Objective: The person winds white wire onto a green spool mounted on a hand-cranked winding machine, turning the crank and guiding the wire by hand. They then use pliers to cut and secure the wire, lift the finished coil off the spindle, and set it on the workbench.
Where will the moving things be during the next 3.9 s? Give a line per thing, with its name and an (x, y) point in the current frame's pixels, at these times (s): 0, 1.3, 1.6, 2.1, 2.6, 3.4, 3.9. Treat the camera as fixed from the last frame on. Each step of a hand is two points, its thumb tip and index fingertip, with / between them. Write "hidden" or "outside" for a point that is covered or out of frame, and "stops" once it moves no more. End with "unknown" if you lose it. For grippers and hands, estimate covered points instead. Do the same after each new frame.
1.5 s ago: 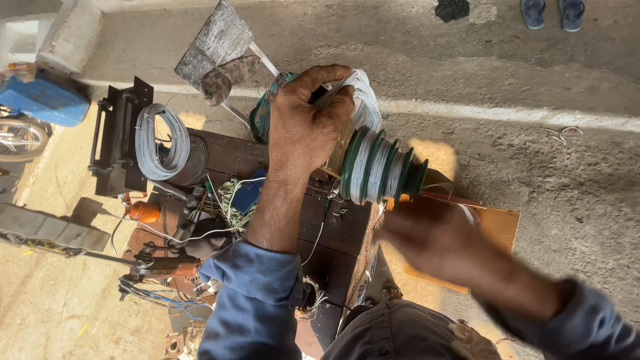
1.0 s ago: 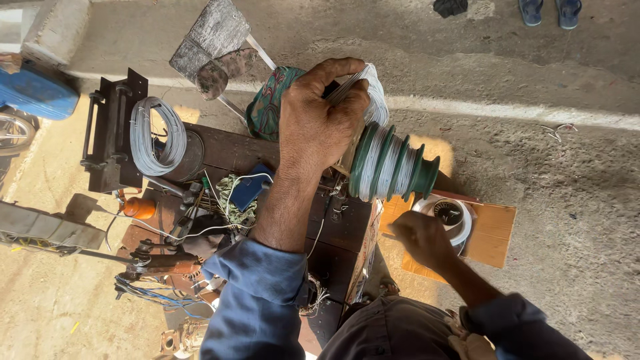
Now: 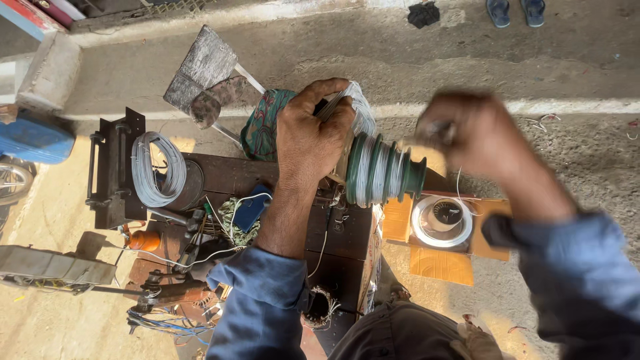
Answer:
white wire strand: (459, 182) (473, 173) (459, 191) hidden hidden hidden (431, 199)
right hand: (404, 140)/(423, 135) (403, 208)/(414, 207) (399, 145)/(413, 149) (402, 166)/(407, 157) (378, 248)/(384, 247) (388, 239)/(401, 241) (383, 215)/(389, 205)

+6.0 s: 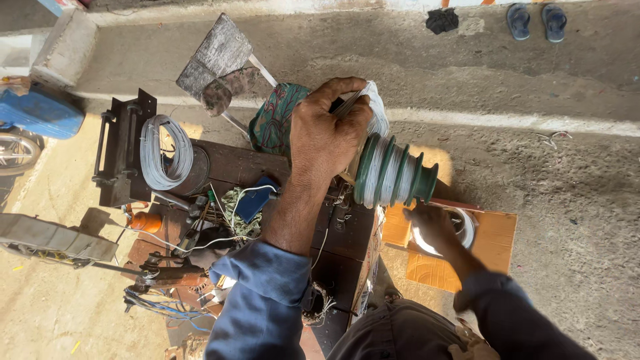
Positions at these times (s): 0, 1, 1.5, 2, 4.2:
white wire strand: hidden hidden hidden (458, 228) (416, 250)
left hand: (362, 103)/(362, 84) (362, 104)/(361, 84) (362, 106)/(360, 86) (356, 105)/(357, 85) (348, 104)/(349, 86)
right hand: (397, 204)/(398, 203) (402, 217)/(415, 213) (389, 229)/(391, 225) (406, 161)/(410, 165) (387, 213)/(393, 211)

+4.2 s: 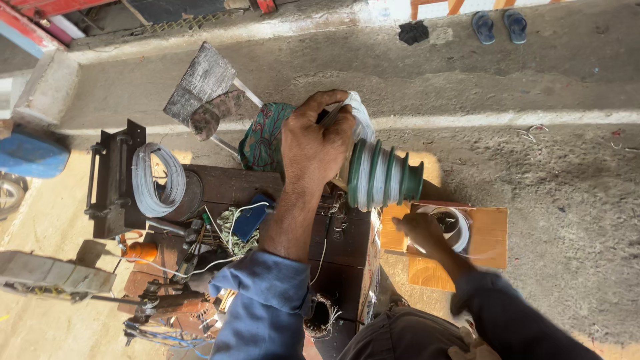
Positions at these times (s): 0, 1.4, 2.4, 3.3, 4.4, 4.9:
large loose coil of white wire: (359, 113) (359, 114) (356, 115) (372, 138) (348, 177) (324, 171)
white wire strand: (420, 247) (436, 267) (407, 250) (425, 155) (419, 165) (446, 153)
left hand: (344, 113)/(343, 96) (344, 115)/(341, 97) (339, 114)/(336, 96) (406, 153)/(389, 121) (367, 197)/(322, 155) (450, 211)/(438, 213)
right hand: (387, 214)/(393, 213) (388, 213)/(394, 209) (382, 240)/(393, 241) (426, 152)/(433, 157) (434, 166)/(446, 169) (458, 144)/(463, 147)

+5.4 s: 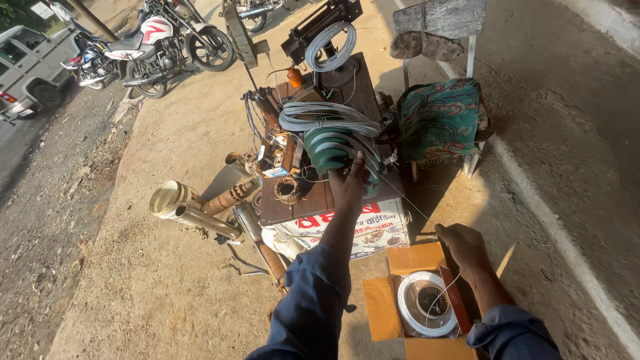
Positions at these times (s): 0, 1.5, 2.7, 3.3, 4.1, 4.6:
pliers: hidden (387, 105) (368, 106) (402, 107) (400, 145) (394, 157)
white wire strand: (420, 213) hidden hidden hidden (378, 168) (380, 173)
left hand: (361, 153)/(354, 157) (347, 161)/(344, 162) (344, 152)/(340, 160) stops
right hand: (435, 223)/(436, 235) (518, 179)/(523, 185) (375, 131)/(367, 126) (398, 136)/(406, 139) (412, 160)/(400, 169) (409, 167)/(391, 167)

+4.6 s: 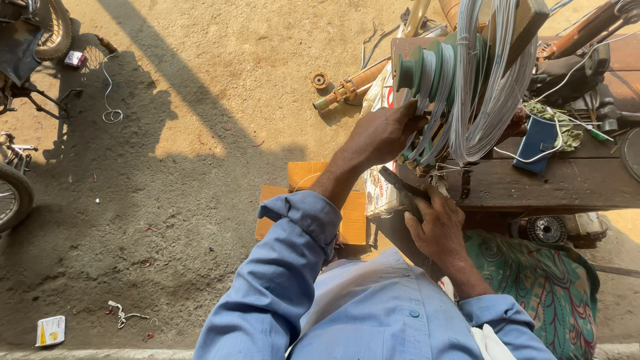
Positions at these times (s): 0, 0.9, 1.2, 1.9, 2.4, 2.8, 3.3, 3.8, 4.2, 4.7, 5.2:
pliers: (404, 189) (397, 185) (397, 191) (355, 242) (459, 227) (491, 168) stops
white wire strand: (385, 168) (373, 168) (373, 168) (325, 245) (405, 141) (412, 128) (400, 148) (407, 131) (410, 129) (409, 130) (405, 137)
left hand: (426, 119)/(414, 117) (421, 119)/(414, 117) (422, 118)/(416, 115) (421, 118)/(424, 116) (417, 119)/(425, 114) (416, 124)/(420, 116) (396, 162)/(396, 161) (406, 124)/(409, 110) (416, 110)/(426, 106) (410, 108)/(425, 111) (407, 109)/(419, 117)
right hand: (408, 216)/(415, 197) (398, 208)/(403, 190) (395, 210)/(409, 208) (371, 249)/(373, 246) (452, 237)/(451, 244) (485, 181)/(496, 184) (407, 162)/(402, 137) (410, 155)/(412, 139) (413, 148)/(408, 133) (411, 157)/(413, 139) (404, 157)/(409, 155)

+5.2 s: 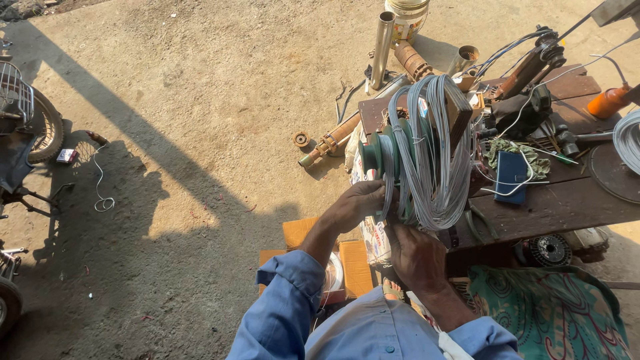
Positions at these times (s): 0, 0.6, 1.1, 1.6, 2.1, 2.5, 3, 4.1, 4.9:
white wire strand: (386, 213) (384, 229) (394, 218) (387, 210) (380, 233) (398, 229) (390, 223) (389, 272) (359, 300)
left hand: (382, 188)/(395, 192) (378, 232)/(380, 231) (390, 202)/(387, 192) (392, 201)/(385, 188) (376, 206)/(381, 202) (396, 230)/(391, 232) (394, 225)/(388, 233) (393, 276)/(397, 281) (433, 320)/(424, 318)
right hand: (388, 233)/(393, 229) (393, 240)/(388, 220) (401, 248)/(400, 232) (393, 224)/(389, 214) (391, 261)/(388, 251) (425, 286)/(424, 278) (469, 252)/(473, 250) (513, 235)/(514, 231) (508, 336)/(526, 326)

